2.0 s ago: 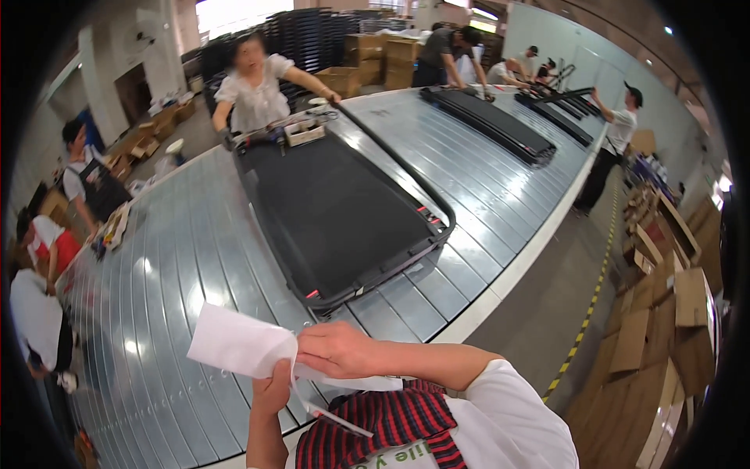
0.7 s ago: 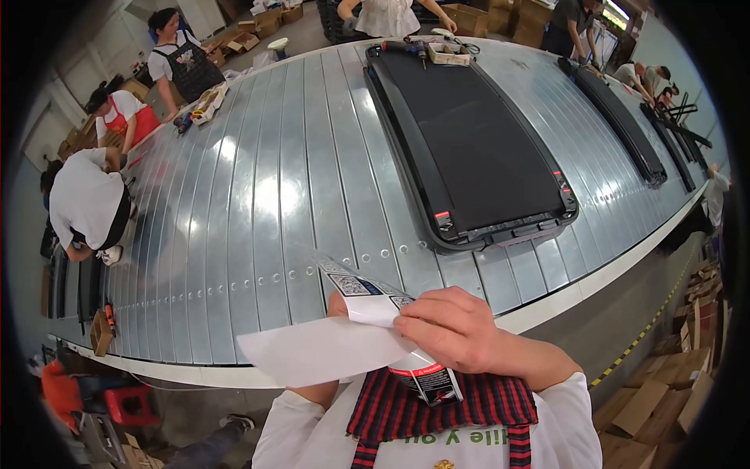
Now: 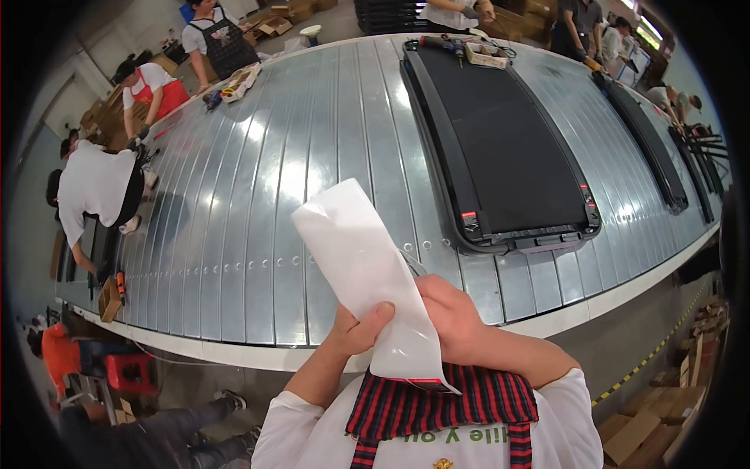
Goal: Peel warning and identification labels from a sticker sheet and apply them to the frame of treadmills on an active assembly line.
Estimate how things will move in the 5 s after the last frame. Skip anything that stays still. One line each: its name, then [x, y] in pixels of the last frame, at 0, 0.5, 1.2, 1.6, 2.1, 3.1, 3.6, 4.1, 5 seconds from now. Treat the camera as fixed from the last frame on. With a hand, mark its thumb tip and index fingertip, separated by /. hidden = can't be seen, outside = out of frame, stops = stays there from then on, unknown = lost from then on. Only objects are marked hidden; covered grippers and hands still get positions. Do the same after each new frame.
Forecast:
white backing sheets of warning and QR labels: [373, 287] [423, 308] [462, 330] [430, 334] [437, 333] [440, 268] [408, 264] [370, 292] [349, 301]
left hand: [388, 311]/[396, 283] [426, 335]/[439, 314] [450, 338]/[433, 342] [413, 348]/[402, 343] [427, 349]/[413, 345] [407, 267]/[404, 249] [404, 268]/[408, 254] [361, 292]/[376, 269] [349, 300]/[359, 270]
right hand: [405, 323]/[399, 300] [436, 327]/[424, 319] [451, 325]/[443, 306] [422, 341]/[413, 323] [428, 332]/[418, 316] [499, 230]/[493, 221] [436, 270]/[434, 245] [402, 300]/[402, 278] [374, 290]/[369, 282]

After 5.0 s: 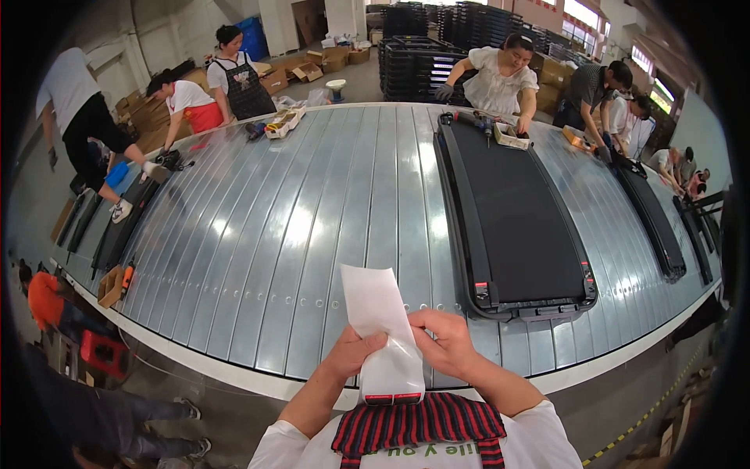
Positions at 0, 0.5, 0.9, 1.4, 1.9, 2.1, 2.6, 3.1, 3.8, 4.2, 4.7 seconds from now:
white backing sheets of warning and QR labels: [384, 338] [378, 313] [414, 299] [472, 315] [424, 344] [412, 347] [397, 345] stops
small QR code sticker: hidden [421, 293] [404, 316] [487, 333] [506, 265] [485, 269] [479, 274] [481, 274] [484, 276] [484, 270] [494, 275]
left hand: [384, 337]/[393, 315] [374, 316]/[381, 305] [407, 315]/[413, 316] [466, 329]/[463, 329] [413, 346]/[410, 344] [397, 354]/[394, 350] [382, 349]/[376, 345] [378, 350]/[374, 347] [374, 351]/[370, 347] [372, 352]/[369, 350] [390, 358]/[391, 353]
right hand: [409, 330]/[406, 323] [437, 291]/[433, 298] [415, 339]/[416, 333] [485, 325]/[484, 320] [505, 267]/[506, 270] [483, 271]/[486, 274] [478, 277]/[483, 279] [480, 277]/[486, 279] [482, 278]/[487, 283] [479, 286]/[480, 282] [439, 295]/[425, 300]

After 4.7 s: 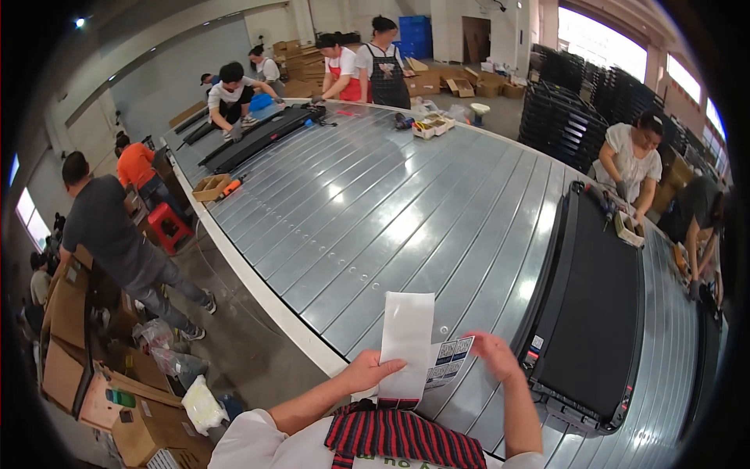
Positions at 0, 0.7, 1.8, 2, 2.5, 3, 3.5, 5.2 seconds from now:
white backing sheets of warning and QR labels: [414, 354] [401, 355] [363, 340] [347, 352] [248, 399] [177, 415] [149, 415] [115, 424]
left hand: [401, 363]/[407, 360] [381, 364]/[381, 355] [343, 342]/[356, 344] [334, 354]/[340, 342] [230, 403]/[232, 395] [120, 462]/[120, 461] unknown
right hand: [482, 338]/[468, 337] [432, 350]/[428, 345] [392, 371]/[394, 359] [406, 347]/[422, 310] [258, 397]/[237, 379] [178, 408]/[173, 404] [140, 391]/[136, 388] [111, 413]/[109, 411]

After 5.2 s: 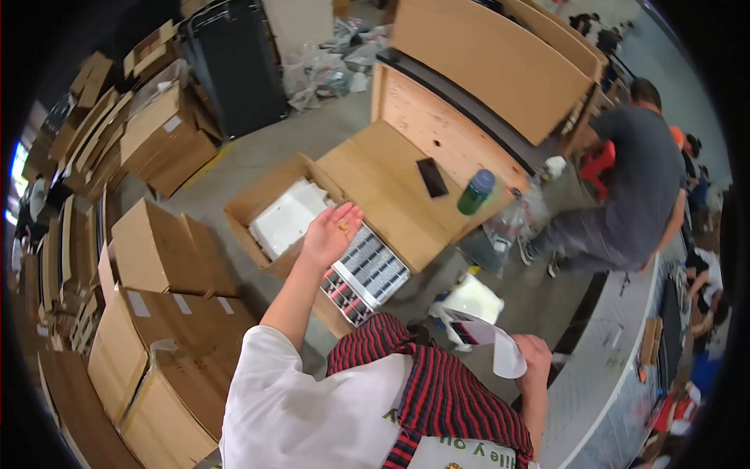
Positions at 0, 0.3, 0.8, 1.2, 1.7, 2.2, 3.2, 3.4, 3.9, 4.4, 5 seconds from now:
white backing sheets of warning and QR labels: [486, 338] [518, 377] [532, 430] [574, 436] [557, 450] [567, 443] outside outside outside outside outside
handful of small yellow snack pieces: [343, 226] [399, 289] [493, 392] [547, 448] [548, 442] [548, 436] [510, 454] outside outside outside outside
left hand: [331, 208]/[347, 205] [485, 266]/[495, 273] [527, 416]/[522, 423] [564, 429]/[558, 446] [555, 437]/[545, 452] [565, 428]/[555, 446] [528, 453]/[513, 464] outside outside outside outside
right hand: [514, 354]/[515, 344] [535, 394]/[541, 384] [549, 438]/[566, 427] [543, 462]/[549, 463] [537, 455]/[540, 455] [569, 462]/[569, 456] outside outside outside outside unknown

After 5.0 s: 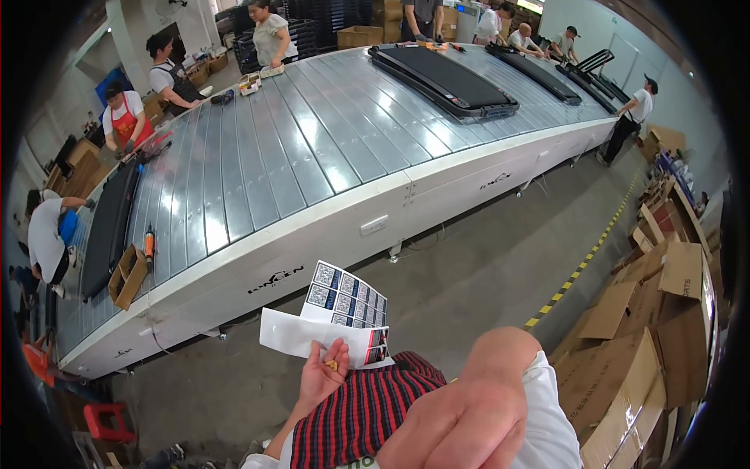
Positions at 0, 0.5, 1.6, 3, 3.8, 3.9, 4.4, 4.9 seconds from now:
white backing sheets of warning and QR labels: [335, 321] [335, 323] [324, 332] [307, 341] [228, 340] [238, 338] [235, 324] [217, 260]
handful of small yellow snack pieces: [332, 365] [328, 367] [316, 376] [299, 383] hidden hidden hidden [225, 312]
left hand: [311, 342]/[339, 341] [310, 344]/[337, 347] [298, 352]/[325, 356] [281, 358]/[307, 364] [232, 352]/[243, 380] [236, 354]/[244, 381] [225, 333]/[234, 339] [218, 301]/[221, 293]
right hand: outside outside outside outside [250, 331]/[249, 317] [241, 338]/[236, 314] [225, 315]/[232, 304] [212, 244]/[217, 232]

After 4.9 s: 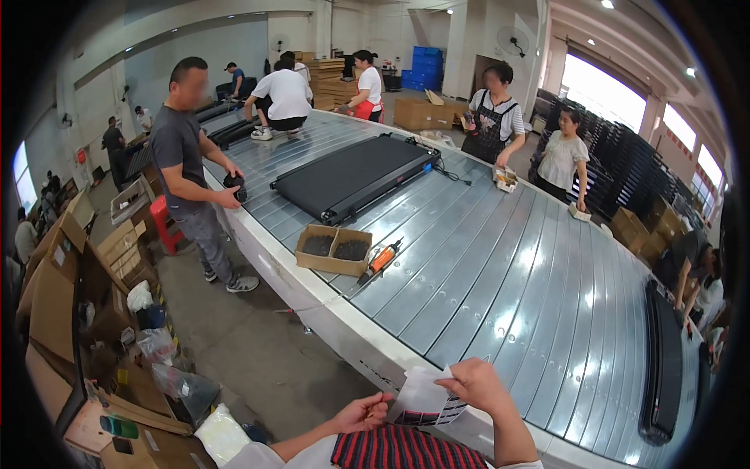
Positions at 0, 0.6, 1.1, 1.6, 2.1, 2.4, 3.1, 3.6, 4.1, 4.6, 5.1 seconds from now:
white backing sheets of warning and QR labels: [428, 399] [427, 345] [409, 344] [449, 383] [476, 410] [461, 426] [365, 451] [403, 441] [507, 414] [509, 423] [504, 430]
handful of small yellow snack pieces: [370, 410] [353, 333] hidden hidden hidden hidden hidden hidden hidden hidden hidden
left hand: [377, 394]/[388, 399] [348, 312]/[365, 303] [359, 320]/[373, 319] [455, 393]/[448, 388] [476, 418]/[473, 410] [459, 435]/[454, 430] [330, 461]/[343, 461] [357, 457]/[375, 457] [462, 428]/[471, 428] [461, 432]/[474, 438] [461, 429]/[473, 435]
right hand: [440, 383]/[456, 380] [445, 336]/[449, 328] [433, 331]/[430, 325] [473, 371]/[469, 368] [486, 402]/[489, 397] [471, 423]/[474, 417] [446, 445]/[450, 450] [451, 445]/[456, 440] [489, 427]/[480, 422] [497, 406]/[487, 406] [637, 347]/[615, 371]

